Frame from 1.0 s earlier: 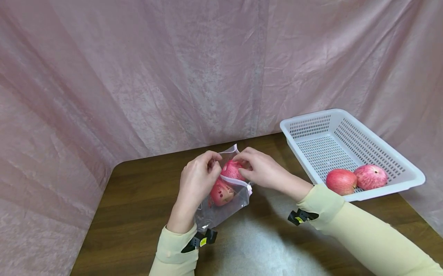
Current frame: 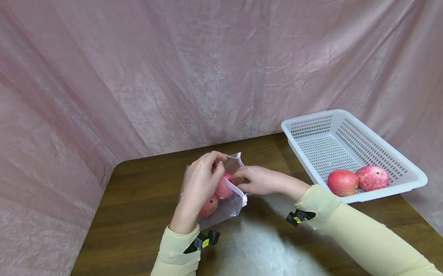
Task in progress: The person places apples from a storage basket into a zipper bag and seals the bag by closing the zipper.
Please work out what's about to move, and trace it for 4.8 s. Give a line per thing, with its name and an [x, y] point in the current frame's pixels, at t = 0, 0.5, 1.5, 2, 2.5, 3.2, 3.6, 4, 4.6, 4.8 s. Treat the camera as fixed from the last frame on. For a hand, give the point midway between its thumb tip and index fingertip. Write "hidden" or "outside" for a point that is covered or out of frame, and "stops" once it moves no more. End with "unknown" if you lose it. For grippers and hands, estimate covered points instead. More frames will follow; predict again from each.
right hand: [231, 184] [225, 188] [257, 173] [284, 164] [304, 157] [326, 166] [330, 168] [334, 172] [336, 178] [338, 179]

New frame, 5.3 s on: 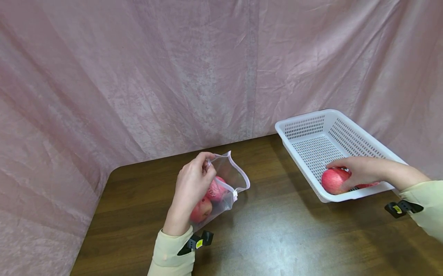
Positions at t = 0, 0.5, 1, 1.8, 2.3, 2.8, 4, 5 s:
smooth red apple: [336, 181] [334, 181] [334, 181] [334, 182] [333, 177] [330, 171] [328, 148] [314, 141]
right hand: [330, 179] [329, 180] [328, 180] [327, 181] [325, 179] [323, 171] [324, 148] [310, 142]

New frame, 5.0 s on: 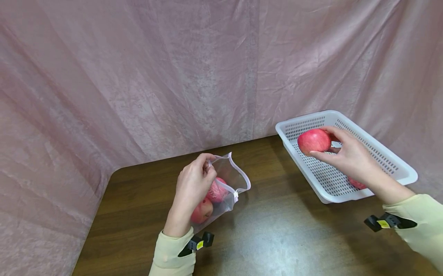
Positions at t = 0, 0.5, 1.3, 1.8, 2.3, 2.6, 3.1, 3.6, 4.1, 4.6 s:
smooth red apple: [314, 143] [303, 142] [278, 143] [264, 151] [247, 162] [237, 167] [229, 169] [226, 169] [225, 176] [225, 184]
right hand: [310, 143] [300, 142] [275, 143] [261, 150] [245, 161] [235, 166] [227, 168] [222, 168] [222, 174] [224, 179]

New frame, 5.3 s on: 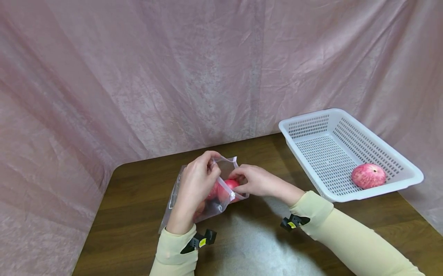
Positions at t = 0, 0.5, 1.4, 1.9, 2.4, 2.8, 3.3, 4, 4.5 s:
right hand: [230, 185] [234, 186] [277, 172] [288, 163] [304, 157] [316, 155] [329, 155] [342, 159] [346, 163]

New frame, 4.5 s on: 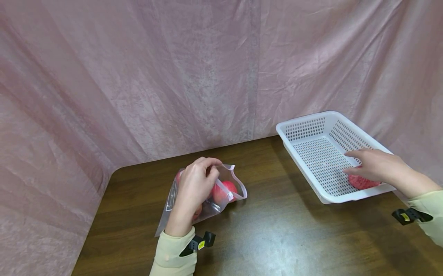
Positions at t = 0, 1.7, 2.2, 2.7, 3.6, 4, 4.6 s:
pale-streaked pink apple: [363, 181] hidden hidden hidden [350, 158] [347, 151] [339, 142]

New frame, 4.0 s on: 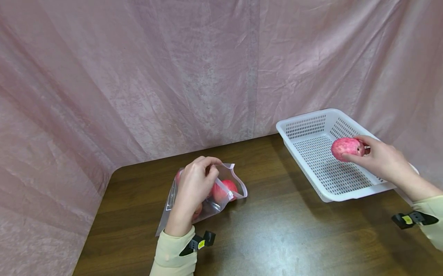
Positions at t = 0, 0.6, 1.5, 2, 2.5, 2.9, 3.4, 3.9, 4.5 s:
pale-streaked pink apple: [347, 150] [341, 142] [325, 140] [316, 140] [307, 142] [299, 143] [290, 145] [280, 147] [262, 153]
right hand: [345, 148] [340, 141] [324, 140] [315, 141] [306, 143] [298, 144] [289, 146] [279, 149] [262, 154]

